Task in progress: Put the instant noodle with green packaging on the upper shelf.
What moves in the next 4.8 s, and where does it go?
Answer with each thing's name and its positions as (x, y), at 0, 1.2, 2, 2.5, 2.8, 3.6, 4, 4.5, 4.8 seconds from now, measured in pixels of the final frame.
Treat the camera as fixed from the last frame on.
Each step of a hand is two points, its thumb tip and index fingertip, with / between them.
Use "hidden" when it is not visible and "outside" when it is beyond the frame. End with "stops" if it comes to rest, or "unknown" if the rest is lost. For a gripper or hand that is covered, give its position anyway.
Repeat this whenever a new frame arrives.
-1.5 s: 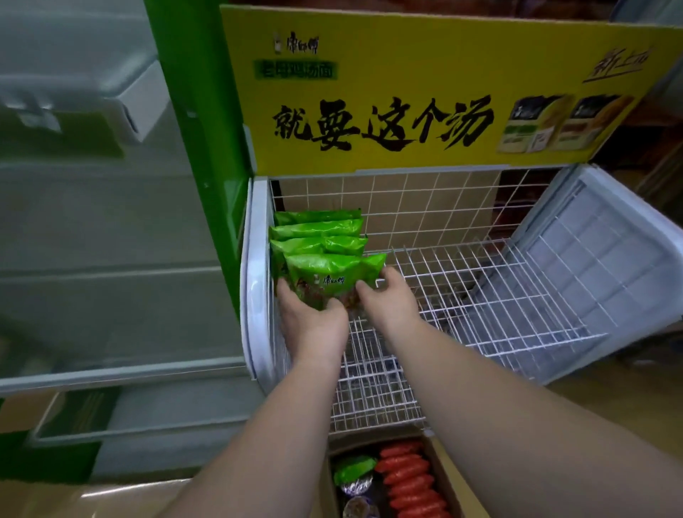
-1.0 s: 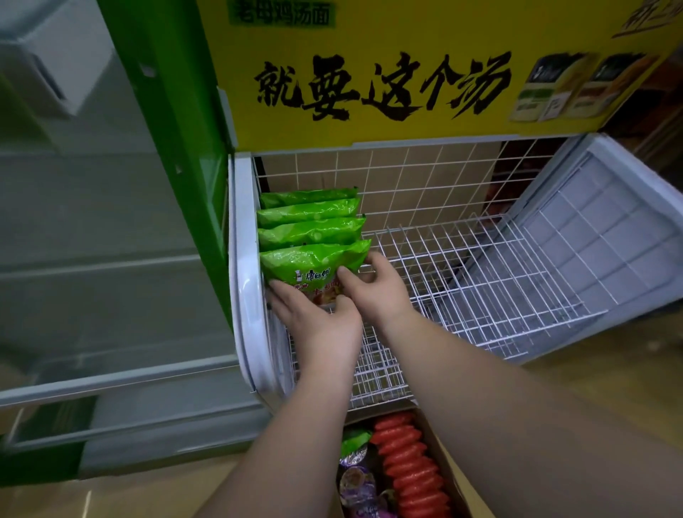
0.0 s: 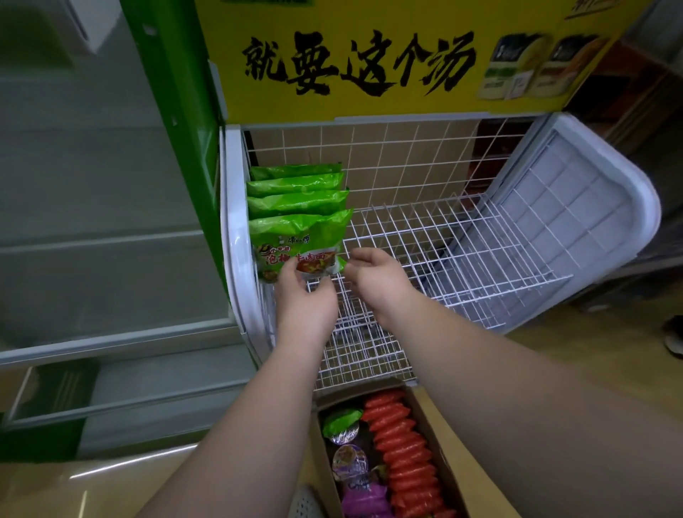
green instant noodle packet: (300, 245) hidden hidden hidden hidden hidden (296, 230) stops
green instant noodle packet: (341, 422) (341, 422) (341, 422) (344, 420) (354, 420) (406, 411) (451, 399) (495, 386) (479, 369)
left hand: (329, 275)/(297, 250) (427, 453)/(418, 437) (366, 447)/(346, 429) (342, 429)/(333, 416) (349, 426)/(343, 424) (377, 407)/(384, 411) (426, 379)/(388, 358) (562, 390)/(453, 353) (462, 362)/(445, 351)
right hand: (340, 268)/(349, 254) (442, 445)/(435, 421) (376, 453)/(371, 427) (350, 433)/(347, 410) (363, 436)/(356, 406) (420, 407)/(415, 393) (469, 395)/(473, 394) (499, 427)/(492, 401) (499, 370)/(499, 358)

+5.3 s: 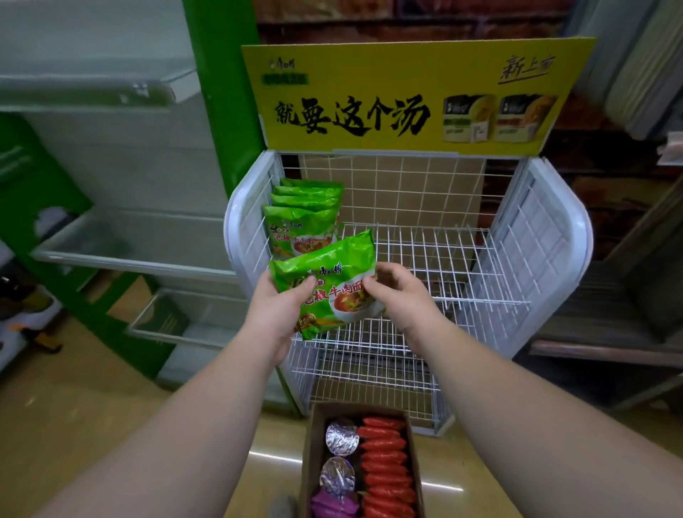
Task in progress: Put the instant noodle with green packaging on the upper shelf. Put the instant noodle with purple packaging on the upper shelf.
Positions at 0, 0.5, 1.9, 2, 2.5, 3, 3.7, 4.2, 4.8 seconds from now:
green instant noodle packet: (328, 284) (317, 249) (312, 247) (312, 247) (307, 247) (293, 242) stops
left hand: (318, 283)/(305, 268) (291, 237)/(269, 231) (302, 253)/(288, 246) (302, 253)/(291, 245) (300, 256)/(292, 247) (353, 295)/(350, 288) (407, 382)/(408, 373) (363, 453)/(365, 448) outside
right hand: (364, 279)/(370, 266) (325, 251)/(337, 242) (316, 245)/(324, 244) (314, 252)/(322, 247) (324, 268)/(326, 251) (367, 290)/(369, 291) (410, 380)/(407, 387) (360, 452)/(363, 455) outside/(358, 510)

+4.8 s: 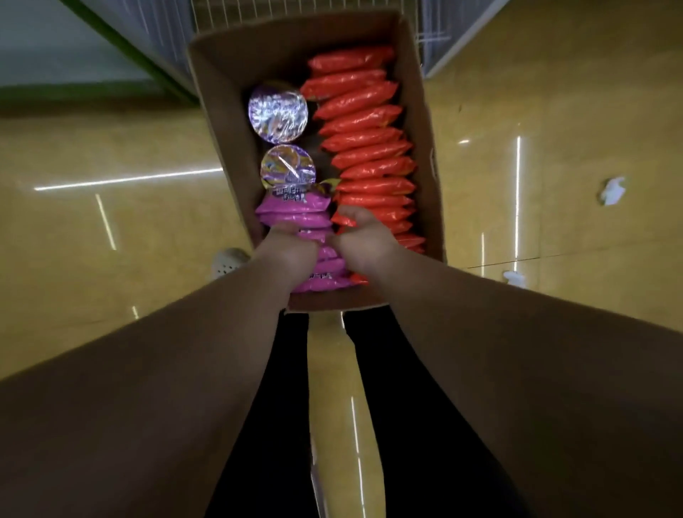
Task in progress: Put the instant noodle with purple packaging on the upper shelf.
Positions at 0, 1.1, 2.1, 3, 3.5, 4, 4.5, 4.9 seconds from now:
left hand: (316, 242)/(309, 229) (276, 187)/(274, 182) unknown
right hand: (328, 241)/(335, 211) (320, 204)/(328, 215) unknown

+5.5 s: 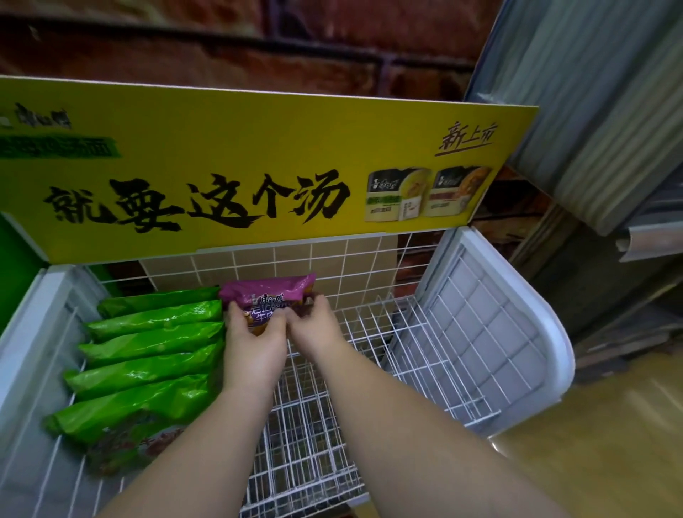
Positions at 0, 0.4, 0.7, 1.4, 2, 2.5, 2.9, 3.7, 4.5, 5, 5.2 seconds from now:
left hand: (281, 307)/(230, 294) (292, 317)/(256, 304) (318, 341)/(315, 332) (398, 462)/(414, 452) outside outside outside outside outside outside outside
right hand: (284, 308)/(299, 302) (293, 316)/(329, 304) (325, 334)/(334, 334) (408, 461)/(405, 456) outside outside outside outside outside outside outside

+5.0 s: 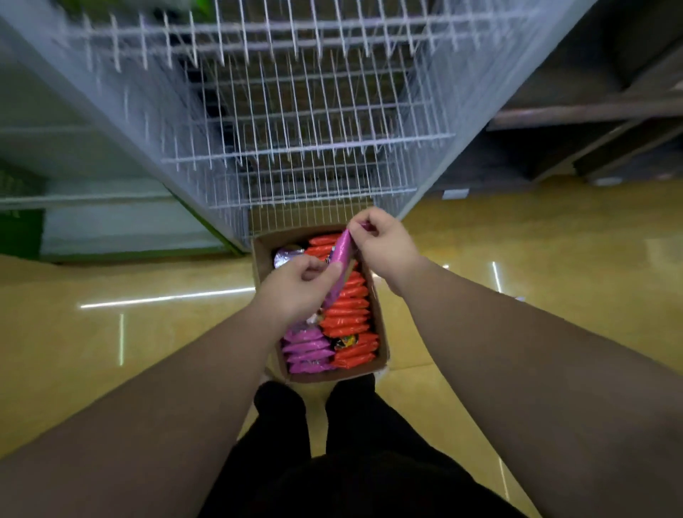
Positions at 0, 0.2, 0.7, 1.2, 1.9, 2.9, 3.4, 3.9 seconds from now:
purple instant noodle packet: (339, 263) (356, 228) outside outside outside outside outside outside
left hand: (338, 262)/(331, 273) (334, 240)/(330, 241) outside outside outside outside outside outside
right hand: (350, 225)/(347, 232) (369, 178)/(374, 185) outside outside outside outside outside outside

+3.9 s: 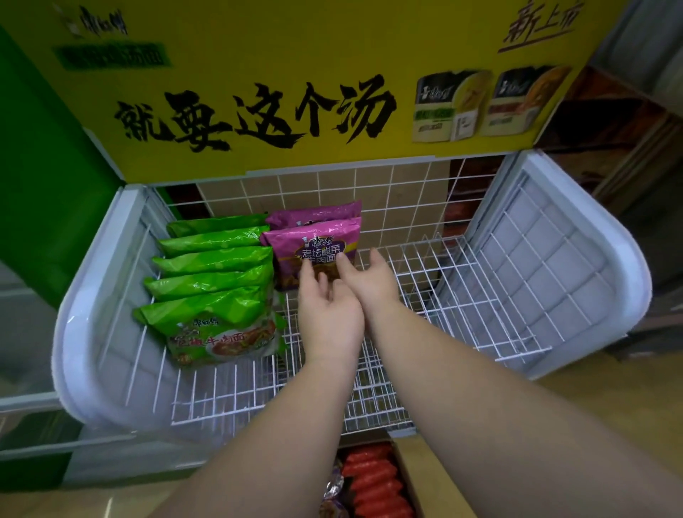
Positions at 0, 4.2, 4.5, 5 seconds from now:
left hand: (338, 283)/(305, 258) outside outside outside
right hand: (339, 251)/(375, 246) outside outside/(369, 510) outside/(385, 504)

